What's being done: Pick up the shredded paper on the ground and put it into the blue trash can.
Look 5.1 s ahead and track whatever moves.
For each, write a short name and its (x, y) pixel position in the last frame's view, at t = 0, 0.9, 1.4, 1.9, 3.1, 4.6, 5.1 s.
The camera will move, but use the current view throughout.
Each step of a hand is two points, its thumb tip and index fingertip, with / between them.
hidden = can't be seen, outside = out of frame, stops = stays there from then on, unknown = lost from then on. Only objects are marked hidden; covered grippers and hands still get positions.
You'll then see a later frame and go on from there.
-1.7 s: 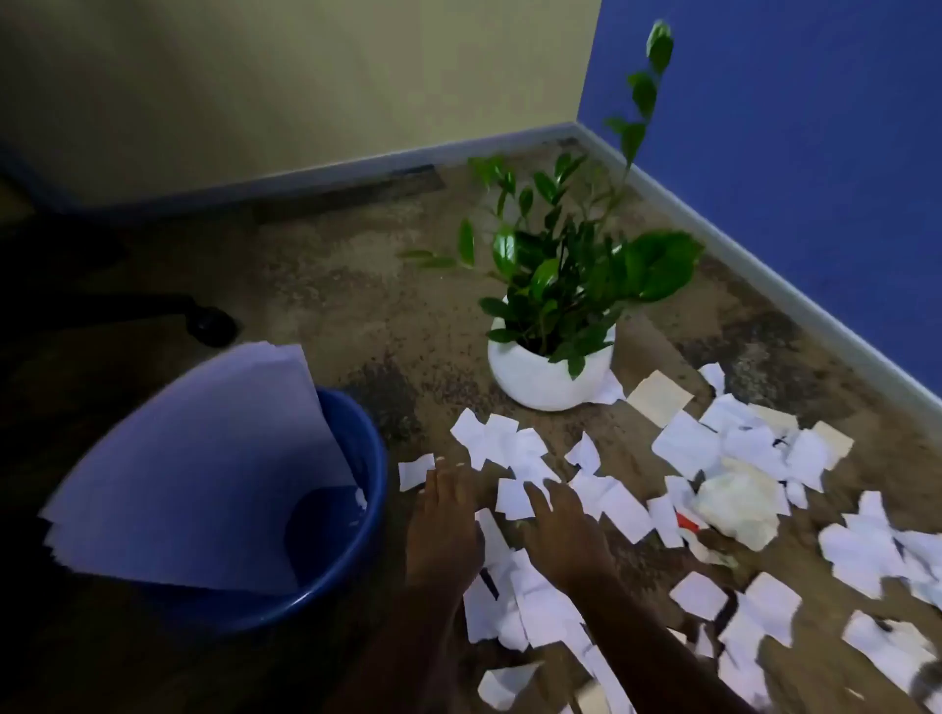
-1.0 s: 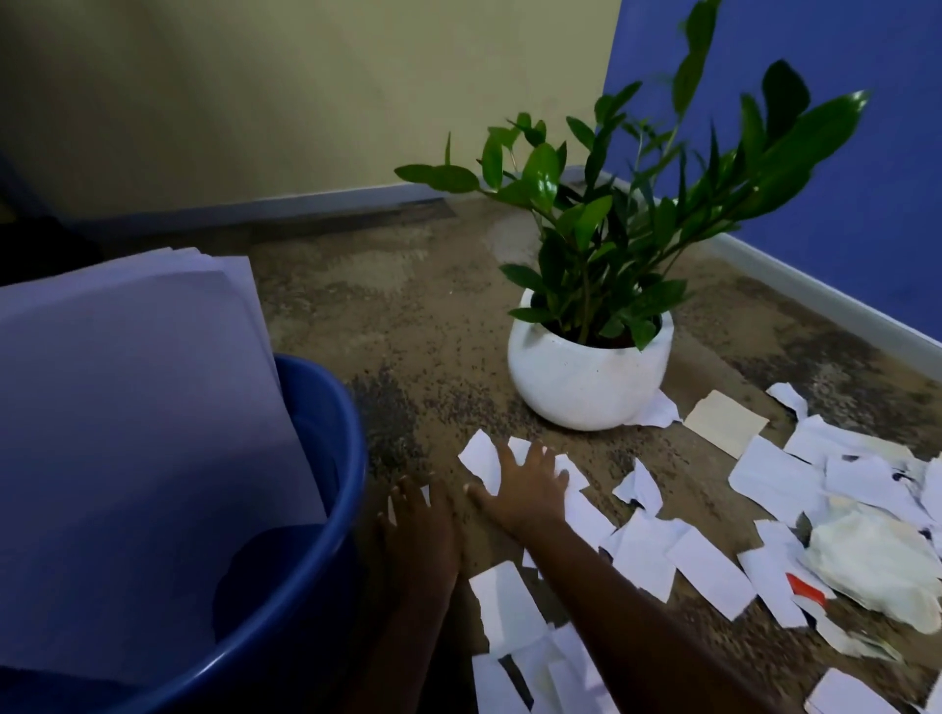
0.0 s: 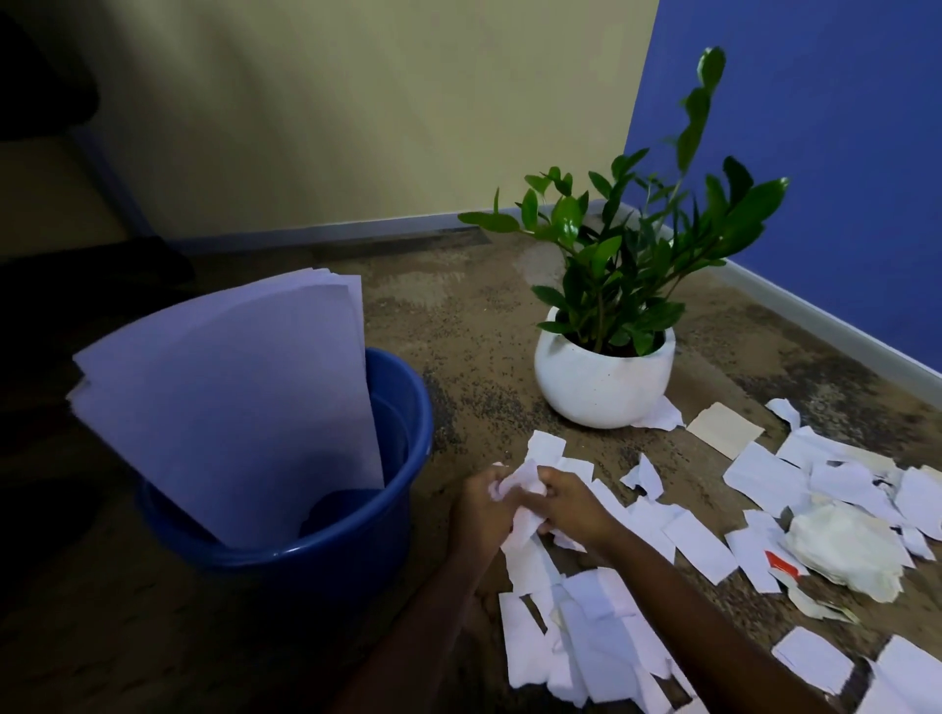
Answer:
white paper piece: (530, 567) (530, 567) (530, 567) (499, 552) (297, 380) hidden hidden
few white paper scraps: (606, 504) (606, 504) (606, 504) (580, 518) (394, 368) hidden hidden
large handful of white paper scraps: (592, 633) (592, 633) (592, 633) (592, 633) (592, 633) (630, 629) (622, 623)
left hand: (513, 483)/(502, 463) (390, 421)/(386, 360) unknown
right hand: (518, 490)/(510, 488) (513, 555)/(535, 519) unknown

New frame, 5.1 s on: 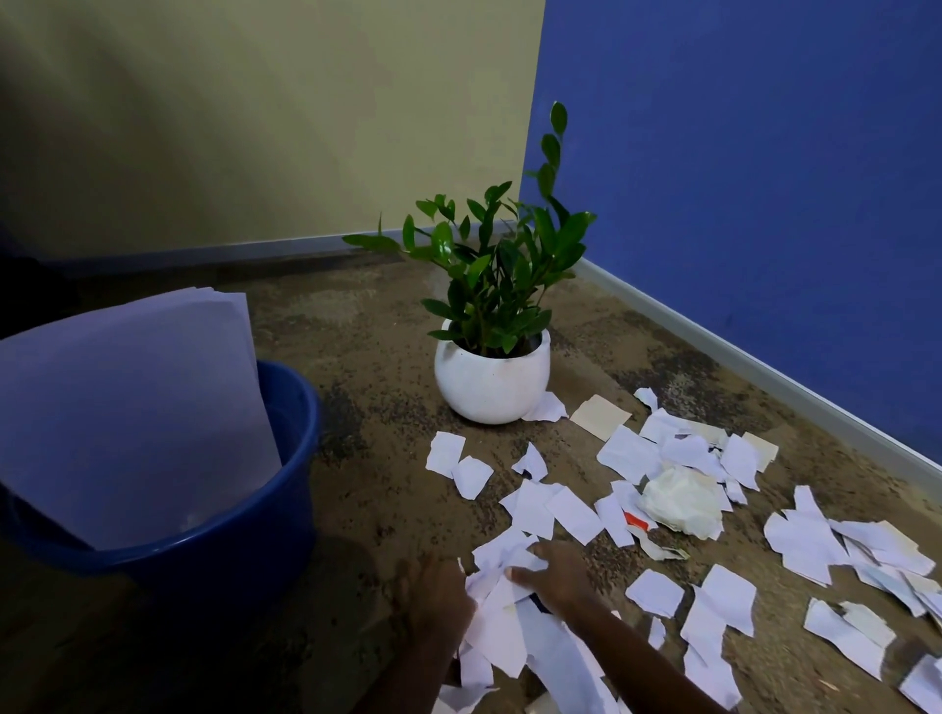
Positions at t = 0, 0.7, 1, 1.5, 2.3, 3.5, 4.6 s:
large handful of white paper scraps: (503, 586) (481, 450) (369, 351) hidden hidden hidden hidden
bunch of white paper scraps: hidden (460, 629) (460, 629) (460, 629) (481, 621) (469, 587) (506, 559)
bunch of white paper scraps: hidden (571, 653) (571, 653) (571, 653) (571, 653) (571, 653) (592, 627)
left hand: (472, 575)/(452, 558) (438, 462)/(431, 445) (318, 351)/(303, 340) (222, 414)/(181, 345) (468, 669)/(462, 594) (454, 595)/(465, 566) (498, 539)/(481, 514)
right hand: (508, 565)/(525, 552) (495, 448)/(518, 409) (388, 358)/(396, 338) (276, 407)/(291, 371) (516, 653)/(523, 585) (469, 600)/(473, 600) (579, 621)/(581, 614)

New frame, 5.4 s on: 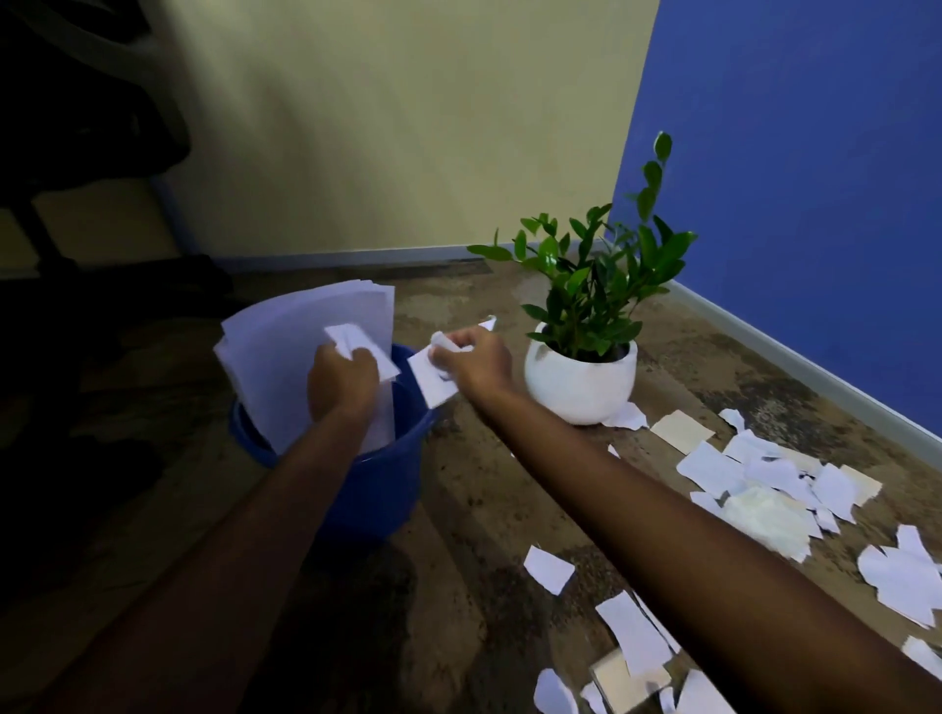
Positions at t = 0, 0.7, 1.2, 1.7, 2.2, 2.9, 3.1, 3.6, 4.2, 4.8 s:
white and beige paper scraps: (636, 660) (636, 660) (656, 688) (658, 646) (644, 616) (574, 401) (494, 345) hidden hidden hidden
left hand: (357, 347)/(339, 347) (532, 470)/(546, 420) outside/(564, 653) (608, 665)/(606, 640) (617, 661)/(598, 616) (530, 406)/(522, 392) (450, 339)/(434, 315) (386, 382)/(354, 332) (532, 574)/(535, 539) (536, 557)/(527, 521)
right hand: (433, 346)/(440, 346) (533, 448)/(515, 440) outside/(634, 662) (660, 646)/(665, 607) (631, 605)/(656, 585) (561, 403)/(585, 386) (488, 350)/(515, 327) (422, 385)/(423, 359) (551, 662)/(540, 626) (555, 568)/(567, 572)

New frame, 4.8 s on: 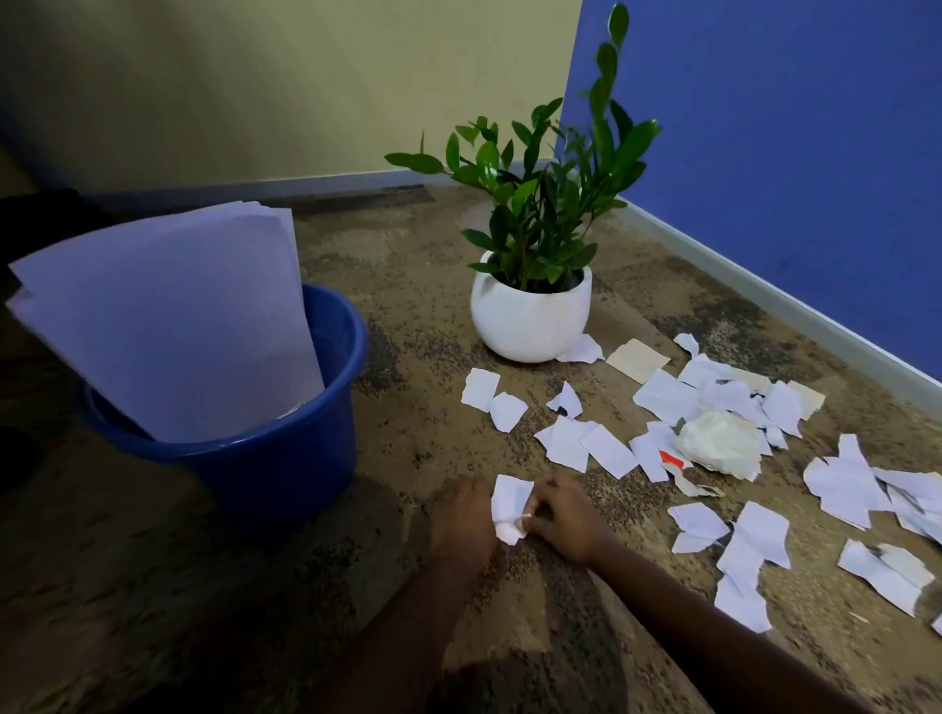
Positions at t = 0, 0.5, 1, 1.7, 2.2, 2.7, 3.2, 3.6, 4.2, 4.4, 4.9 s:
small bunch of white paper scraps: (511, 506) (504, 510) (507, 513) (513, 425) (486, 435) (486, 432) (467, 323) (257, 282) hidden hidden hidden
overlapping white paper scraps: (584, 446) (584, 446) (584, 446) (584, 446) (571, 439) (551, 455) (509, 344) (351, 289) (286, 413) stops
left hand: (493, 509)/(483, 472) (491, 515)/(479, 466) (513, 506)/(498, 491) (540, 434)/(519, 419) (496, 444)/(468, 429) (496, 441)/(467, 424) (474, 327)/(454, 310) (265, 287)/(243, 264) (399, 320)/(389, 260) (439, 359)/(443, 310) (463, 416)/(457, 392)
right hand: (514, 519)/(526, 521) (508, 506)/(518, 512) (504, 508)/(507, 512) (531, 436)/(523, 416) (544, 442)/(582, 417) (552, 471)/(564, 437) (480, 344)/(493, 330) (349, 289)/(368, 268) (448, 330)/(434, 327) (509, 369)/(498, 369) (505, 418)/(514, 413)

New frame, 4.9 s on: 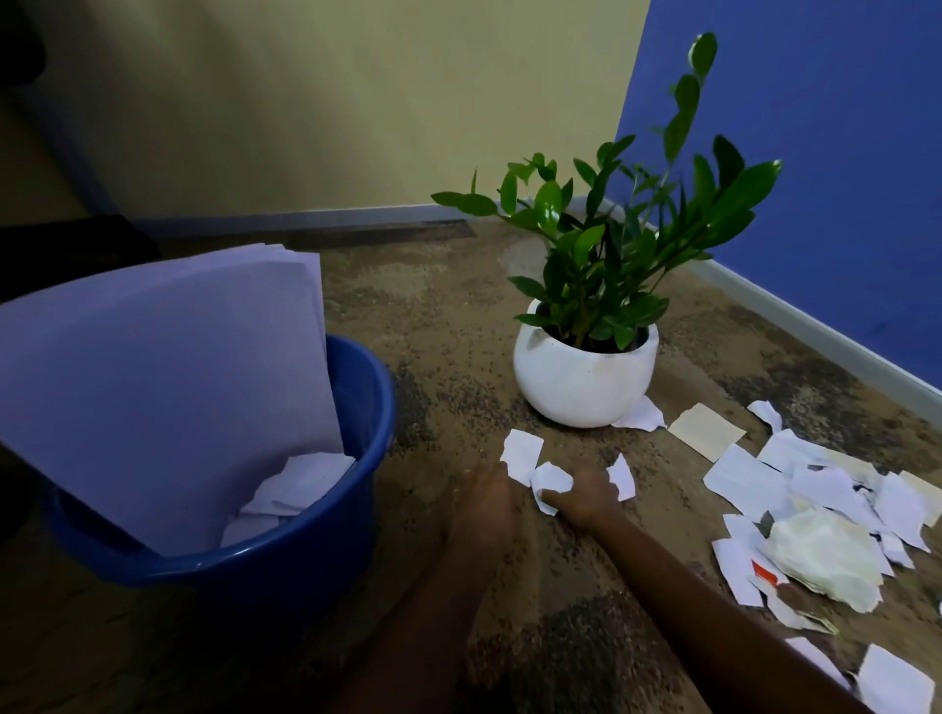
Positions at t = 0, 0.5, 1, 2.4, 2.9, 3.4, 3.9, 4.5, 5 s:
rounded white paper scrap: (551, 484) (539, 487) (511, 479) (487, 505) (466, 507) (494, 510) (533, 516) (501, 413) (392, 440)
square white paper scrap: (521, 455) (521, 455) (521, 455) (514, 449) (500, 451) (477, 494) (507, 494) (492, 386) (372, 422)
crumpled triangular paper scrap: (621, 477) (621, 477) (621, 477) (621, 477) (621, 477) (621, 477) (581, 469) (513, 431) hidden
left hand: (500, 495)/(494, 463) (504, 519)/(487, 465) (497, 521)/(483, 474) (473, 509)/(474, 469) (448, 514)/(455, 467) (472, 504)/(481, 491) (507, 502)/(520, 492) (477, 402)/(475, 345) (296, 389)/(227, 326)
right hand: (549, 497)/(559, 489) (535, 487)/(550, 463) (512, 466)/(514, 471) (489, 466)/(513, 450) (499, 454)/(507, 433) (519, 515)/(492, 493) (590, 484)/(565, 473) (498, 460)/(497, 394) (396, 450)/(394, 385)

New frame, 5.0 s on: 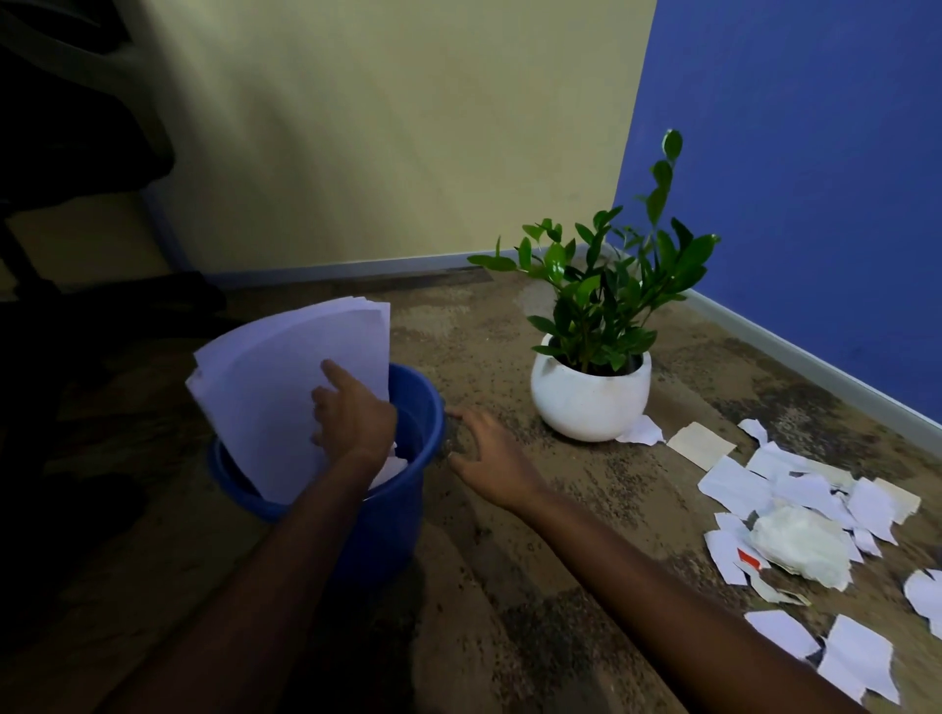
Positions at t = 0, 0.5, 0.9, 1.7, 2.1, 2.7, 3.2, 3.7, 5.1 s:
rounded white paper scrap: (441, 445) (346, 467) stops
square white paper scrap: (423, 431) (322, 460) stops
torn white paper piece: (845, 670) (845, 670) (840, 687) (781, 677) (714, 645) (732, 614) (704, 613) (711, 635) (651, 568)
creased white paper scrap: (782, 632) (782, 632) (782, 632) (782, 632) (766, 641) (715, 602) (685, 597) (693, 618) (641, 555)
flat white paper pieces: (862, 652) (862, 652) (862, 652) (862, 652) (862, 652) (862, 652) (867, 662) (804, 711) (749, 659)
left hand: (374, 402)/(325, 355) (595, 483)/(588, 419) (748, 636)/(710, 562) (765, 682)/(746, 666) (698, 645)/(687, 642) (746, 614)/(752, 617) (695, 619)/(706, 619) (712, 655)/(713, 647) (654, 586)/(645, 566)
right hand: (448, 449)/(445, 400) (602, 531)/(591, 513) (792, 707)/(823, 637) (754, 692)/(748, 635) (745, 651)/(765, 606) (711, 623)/(713, 566) (865, 689)/(882, 658) (829, 690)/outside (755, 692)/outside

